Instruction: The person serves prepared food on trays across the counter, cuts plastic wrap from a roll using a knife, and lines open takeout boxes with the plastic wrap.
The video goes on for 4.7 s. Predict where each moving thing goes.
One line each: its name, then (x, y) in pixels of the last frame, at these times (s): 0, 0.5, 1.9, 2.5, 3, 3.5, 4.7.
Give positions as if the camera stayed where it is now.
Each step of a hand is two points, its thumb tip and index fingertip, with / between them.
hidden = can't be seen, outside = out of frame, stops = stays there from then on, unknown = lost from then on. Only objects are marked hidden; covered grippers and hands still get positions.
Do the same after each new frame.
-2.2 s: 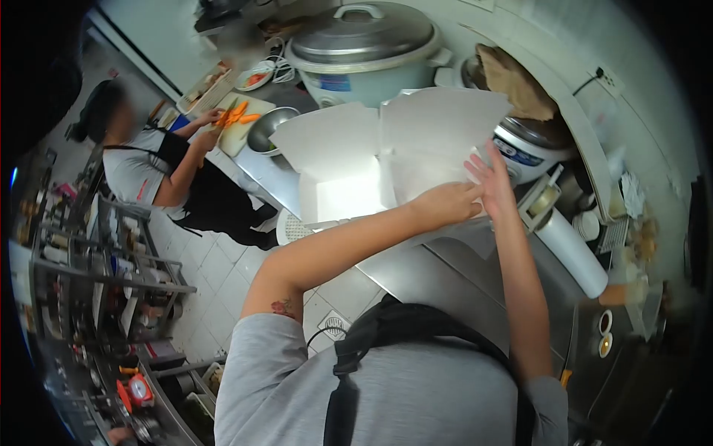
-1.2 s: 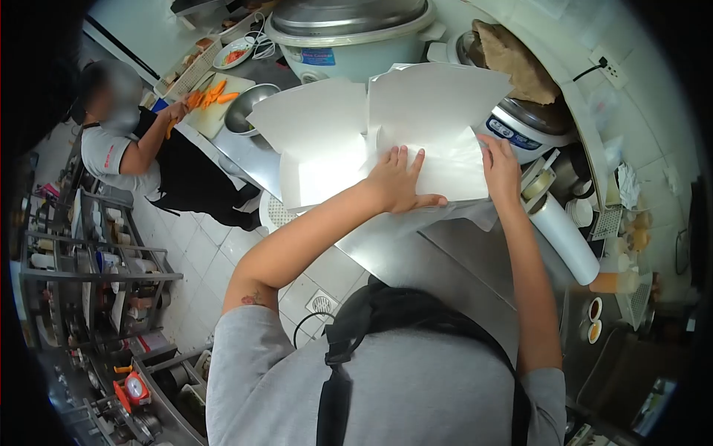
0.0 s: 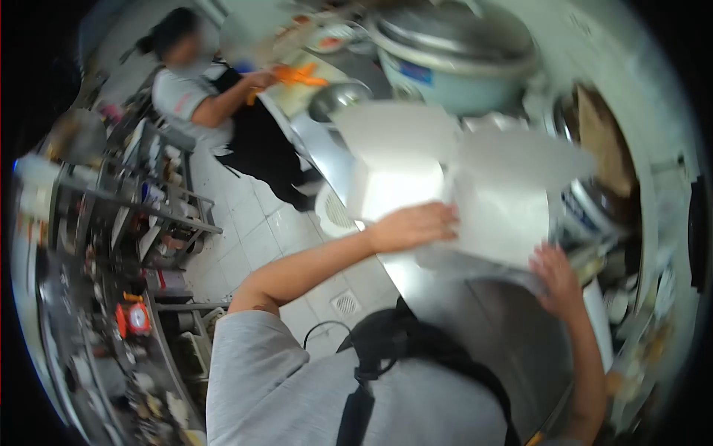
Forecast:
clear plastic wrap sheet: (490, 234) (502, 226) (504, 229) (496, 229) (495, 228) (491, 223) (491, 223)
left hand: (434, 234)/(449, 233) (449, 242)/(452, 241) (493, 228)/(506, 206) (472, 227)/(474, 197) (469, 240)/(468, 204) (457, 221)/(459, 177) (382, 221)/(389, 213)
right hand: (543, 283)/(531, 264) (571, 241)/(557, 236) (520, 210)/(519, 191) (504, 232)/(501, 198) (498, 245)/(501, 212) (513, 238)/(520, 205) (504, 251)/(502, 236)

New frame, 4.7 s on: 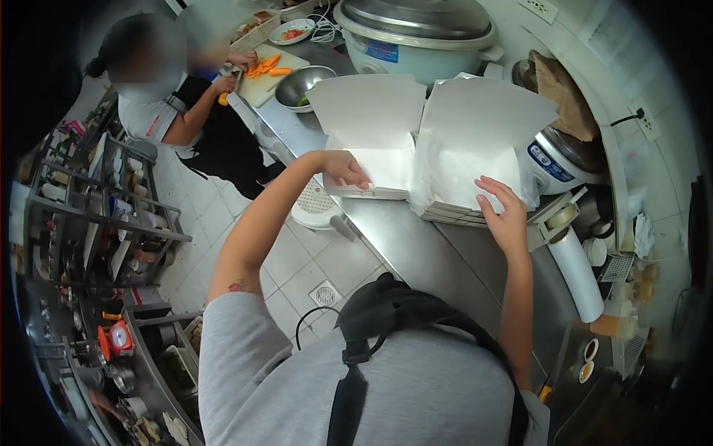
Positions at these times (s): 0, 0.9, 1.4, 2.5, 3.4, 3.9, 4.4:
white takeout box: (368, 139) (425, 100) (486, 137) (477, 147) stops
small piece of clear tape: hidden hidden hidden hidden hidden (522, 232) (492, 219)
left hand: (362, 190)/(366, 183) (462, 206)/(484, 194) (499, 199)/(502, 183) (465, 249)/(474, 244) (464, 252)/(472, 245) (513, 232)/(518, 223) (489, 212)/(491, 207)
right hand: (484, 196)/(480, 182) (517, 178)/(519, 162) (525, 184)/(538, 166) (547, 231)/(547, 227) (523, 241)/(513, 237) (543, 257)/(521, 237) (498, 231)/(493, 219)

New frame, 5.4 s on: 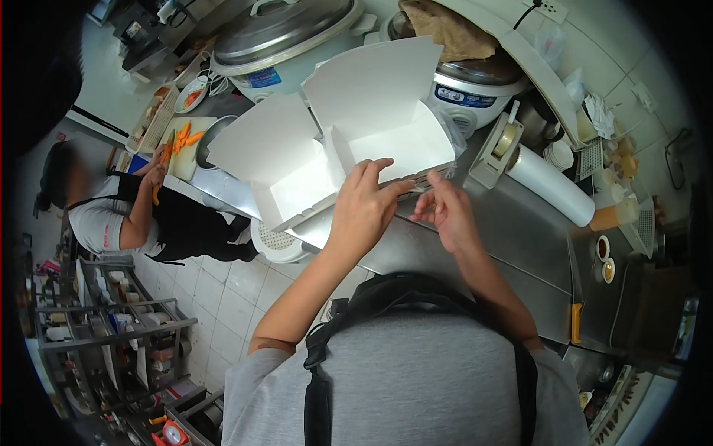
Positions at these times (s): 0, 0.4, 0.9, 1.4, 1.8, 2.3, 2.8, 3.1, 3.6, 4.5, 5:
small piece of clear tape: (419, 185) (403, 182) (393, 146) hidden hidden hidden hidden hidden hidden hidden hidden
left hand: (388, 198)/(410, 180) (380, 188)/(397, 173) (339, 187)/(329, 152) (323, 219)/(309, 191) (136, 284)/(130, 266) unknown
right hand: (431, 182)/(433, 201) (413, 183)/(413, 165) (399, 148)/(398, 144) (407, 169)/(389, 142) (429, 160)/(420, 134) (553, 257)/(553, 260) (540, 276)/(538, 272) (514, 285)/(511, 281) (424, 336)/(422, 328) (356, 329)/(359, 321) (348, 318)/(365, 311)

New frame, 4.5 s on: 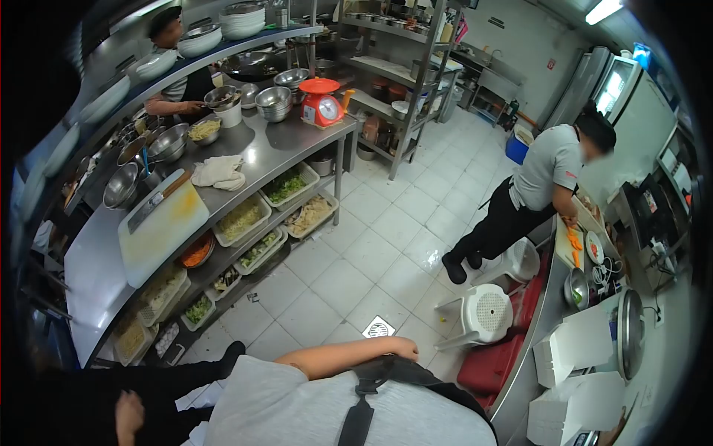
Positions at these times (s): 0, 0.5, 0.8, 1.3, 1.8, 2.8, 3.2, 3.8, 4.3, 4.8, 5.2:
left hand: (416, 363)/(415, 354) (400, 362)/(402, 360) (403, 370)/(408, 368) (428, 381)/(424, 383) (415, 382)/(410, 380) (463, 386)/(454, 383) (482, 374)/(476, 371) (423, 364)/(416, 360) (397, 374)/(391, 374) (423, 367)/(421, 369) (433, 371)/(431, 367)
right hand: (431, 380)/(434, 382) (444, 376)/(441, 388) (439, 389)/(432, 399) (464, 399)/(462, 397) (515, 389)/(516, 386) stops

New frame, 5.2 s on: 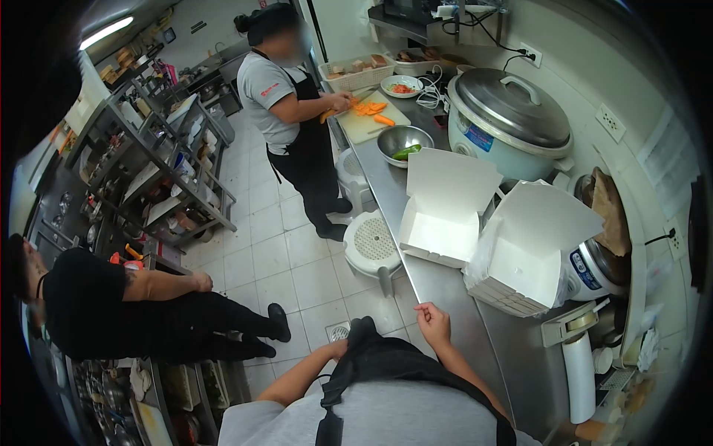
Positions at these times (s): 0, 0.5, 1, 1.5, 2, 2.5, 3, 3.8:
left hand: (354, 356)/(355, 350) (348, 352)/(350, 348) (357, 354)/(361, 354) (367, 345)/(364, 337) (373, 350)/(372, 344) (375, 349)/(375, 342) (371, 349)/(370, 343) (368, 346)/(368, 341)

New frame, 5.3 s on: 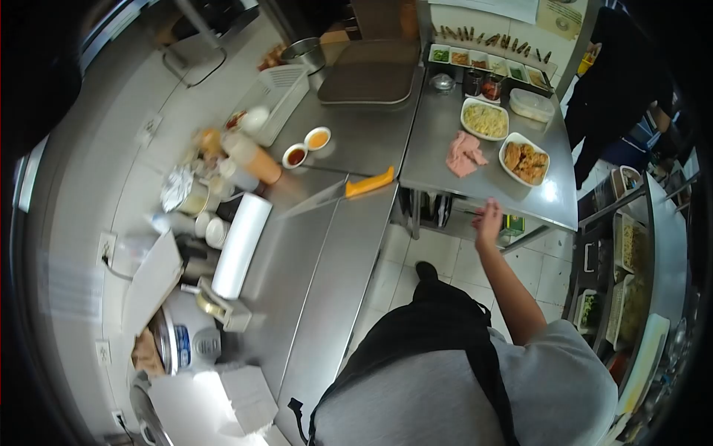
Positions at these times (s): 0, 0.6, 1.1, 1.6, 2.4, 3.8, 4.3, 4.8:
white dish of noodles: (485, 119) (485, 119) (486, 123) (395, 78) (342, 77) stops
white dish of fried food: (524, 161) (523, 158) (524, 160) (470, 81) (386, 70) stops
left hand: (377, 327)/(378, 322) (457, 147)/(457, 141) (468, 125)/(464, 128) (377, 86)/(381, 87) (317, 66)/(319, 71) (156, 167)/(155, 170) (227, 185)/(213, 190) (372, 257)/(368, 246)
right hand: (490, 198)/(488, 199) (537, 179)/(529, 183) (535, 173)/(531, 176) (492, 90)/(490, 92) (404, 81)/(411, 76) (369, 157)/(357, 159) (408, 84)/(395, 78) (446, 55)/(454, 54)

